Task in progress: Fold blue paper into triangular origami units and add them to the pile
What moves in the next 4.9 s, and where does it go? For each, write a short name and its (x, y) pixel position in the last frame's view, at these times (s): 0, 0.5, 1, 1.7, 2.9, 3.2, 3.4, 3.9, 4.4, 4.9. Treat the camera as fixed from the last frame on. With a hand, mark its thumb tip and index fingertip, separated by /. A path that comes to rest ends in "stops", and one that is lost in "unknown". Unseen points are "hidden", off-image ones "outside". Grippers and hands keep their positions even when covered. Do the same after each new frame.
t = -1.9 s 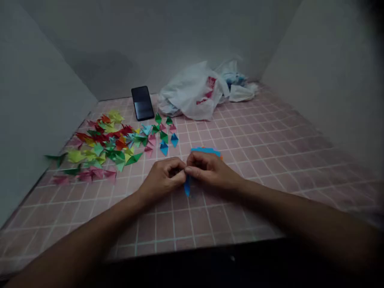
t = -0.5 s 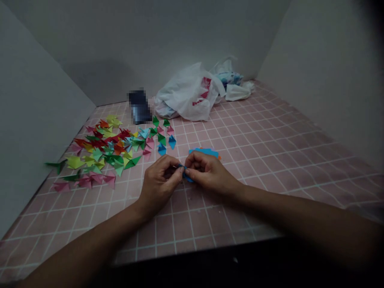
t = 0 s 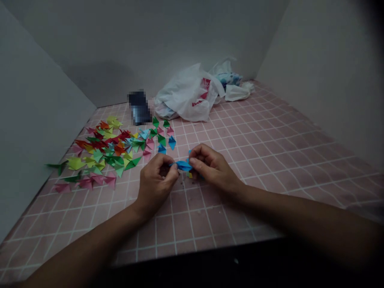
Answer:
left hand: (176, 165)/(174, 167) (183, 171)/(173, 168) (186, 170)/(182, 166) (188, 173)/(184, 169) (188, 172)/(182, 165) (186, 172)/(178, 165) (187, 173)/(180, 167) (185, 173)/(183, 170) (185, 171)/(179, 167) (185, 170)/(176, 164)
right hand: (188, 160)/(191, 161) (182, 170)/(188, 169) (182, 170)/(186, 168) (182, 170)/(187, 169) (187, 164)/(191, 168) (184, 169)/(189, 170) (186, 166)/(192, 170) (184, 168)/(187, 165) (188, 161)/(192, 170) (187, 167)/(190, 173)

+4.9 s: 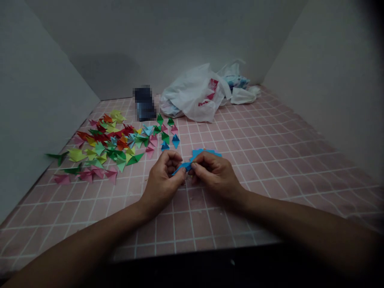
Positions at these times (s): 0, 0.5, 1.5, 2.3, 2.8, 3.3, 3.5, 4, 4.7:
folded blue origami paper: (185, 167) (185, 166) (188, 161) (187, 160) (189, 159) (188, 160) (189, 163) (189, 164) (187, 161)
left hand: (189, 168)/(180, 162) (189, 167)/(182, 158) (183, 165)/(186, 162) (186, 168)/(184, 164) (188, 168)/(185, 165) (188, 170)/(185, 170) (188, 170)/(186, 173) (186, 169)/(185, 171) (189, 168)/(180, 163)
right hand: (191, 165)/(194, 172) (193, 165)/(194, 173) (190, 165)/(195, 170) (190, 169)/(192, 166) (192, 168)/(195, 166) (194, 167)/(194, 174) (195, 170)/(197, 177) (194, 170)/(195, 178) (192, 162)/(194, 161)

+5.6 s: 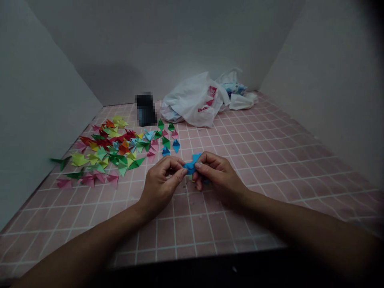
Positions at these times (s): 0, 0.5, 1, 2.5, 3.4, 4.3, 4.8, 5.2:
folded blue origami paper: (190, 168) (194, 172) (191, 171) (190, 176) (189, 172) (190, 173) (188, 175) (187, 172)
left hand: (186, 170)/(182, 175) (191, 176)/(189, 177) (186, 172)/(184, 177) (186, 171)/(181, 170) (185, 168)/(184, 173) (186, 170)/(184, 176) (188, 170)/(185, 175) (185, 166)/(181, 173)
right hand: (193, 164)/(198, 170) (191, 167)/(197, 174) (193, 163)/(198, 170) (190, 172)/(193, 170) (189, 171)/(195, 169) (187, 174)/(195, 176) (189, 169)/(194, 175) (189, 168)/(193, 171)

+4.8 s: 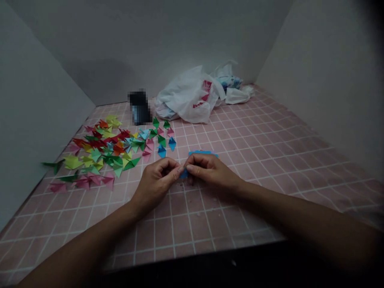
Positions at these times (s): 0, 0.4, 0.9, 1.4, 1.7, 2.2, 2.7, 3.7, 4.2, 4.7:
folded blue origami paper: (184, 174) (183, 171) (183, 171) (181, 164) (184, 164) (185, 167) (187, 168) (184, 176) (186, 173) (189, 169)
left hand: (183, 168)/(180, 173) (180, 164)/(176, 172) (183, 170)/(181, 176) (174, 160)/(171, 167) (180, 164)/(177, 168) (185, 168)/(180, 174) (187, 171)/(186, 176) (184, 167)/(185, 179) (186, 170)/(186, 178) (189, 173)/(190, 180)
right hand: (184, 167)/(189, 173) (183, 166)/(189, 169) (181, 173)/(190, 175) (190, 158)/(194, 162) (183, 168)/(189, 169) (186, 158)/(191, 173) (186, 167)/(190, 170) (186, 167)/(190, 170) (186, 165)/(190, 171) (189, 163)/(195, 173)

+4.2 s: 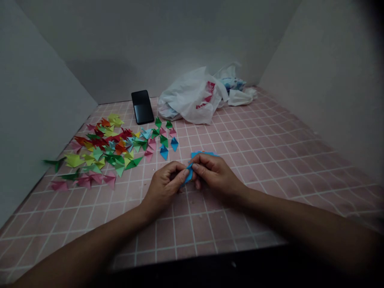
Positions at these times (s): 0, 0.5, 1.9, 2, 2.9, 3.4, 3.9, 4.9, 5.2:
folded blue origami paper: (189, 174) (192, 170) (194, 166) (192, 167) (187, 162) (187, 162) (184, 162) (186, 164) (185, 165)
left hand: (189, 171)/(189, 179) (192, 174)/(193, 181) (187, 168)/(181, 174) (194, 176)/(185, 174) (176, 165)/(178, 163) (179, 165)/(177, 163) (181, 166)/(174, 157) (183, 168)/(175, 163) (183, 168)/(177, 161)
right hand: (190, 166)/(193, 172) (192, 164)/(199, 175) (197, 153)/(204, 165) (196, 154)/(203, 165) (201, 165)/(198, 168) (194, 161)/(196, 156) (193, 163)/(196, 159) (189, 168)/(192, 162) (189, 168)/(191, 162)

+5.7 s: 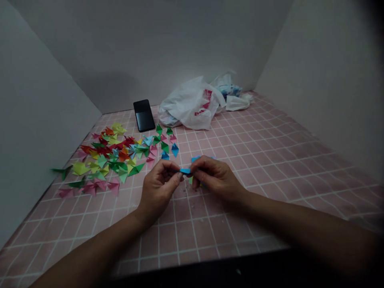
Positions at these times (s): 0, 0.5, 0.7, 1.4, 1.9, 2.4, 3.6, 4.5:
left hand: (183, 174)/(178, 171) (183, 172)/(178, 167) (184, 172)/(180, 166) (184, 174)/(180, 168) (187, 177)/(181, 168) (186, 172)/(183, 180) (191, 177)/(183, 186) (188, 171)/(183, 181)
right hand: (191, 173)/(193, 175) (191, 173)/(191, 168) (189, 174)/(191, 167) (190, 173)/(191, 174) (188, 174)/(190, 174) (187, 172)/(195, 179) (188, 171)/(194, 178) (188, 170)/(194, 176)

